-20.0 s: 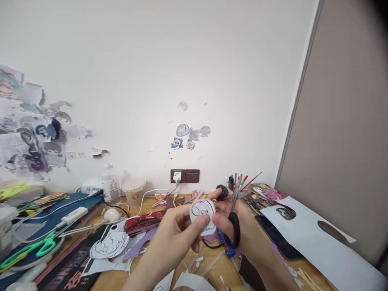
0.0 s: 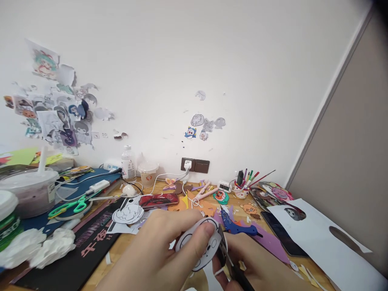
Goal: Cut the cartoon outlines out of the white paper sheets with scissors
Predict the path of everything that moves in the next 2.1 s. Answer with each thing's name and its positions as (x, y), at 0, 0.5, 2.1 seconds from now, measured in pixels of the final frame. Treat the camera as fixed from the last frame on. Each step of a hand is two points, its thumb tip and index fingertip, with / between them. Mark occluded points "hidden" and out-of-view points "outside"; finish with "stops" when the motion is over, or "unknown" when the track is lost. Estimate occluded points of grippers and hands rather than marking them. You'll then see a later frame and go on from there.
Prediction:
black-handled scissors: (227, 260) (230, 261) (228, 248)
white paper cartoon face cutout: (202, 243) (207, 242) (200, 224)
left hand: (209, 226)/(192, 253) (214, 224)/(195, 257) (212, 223)/(208, 230)
right hand: outside/(219, 278) (198, 286)/(196, 264) outside/(210, 277)

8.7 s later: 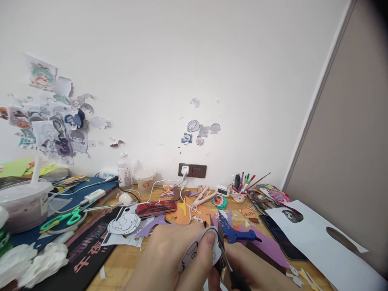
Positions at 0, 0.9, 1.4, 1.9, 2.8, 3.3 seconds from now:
black-handled scissors: (226, 260) (228, 266) (229, 270) (229, 273) (224, 258) (225, 259)
white paper cartoon face cutout: (200, 248) (196, 258) (194, 264) (191, 268) (201, 227) (198, 231)
left hand: (205, 234)/(199, 266) (203, 241)/(208, 271) (202, 246)/(217, 275) (199, 251)/(207, 268) (206, 223)/(198, 255) (208, 227)/(198, 261)

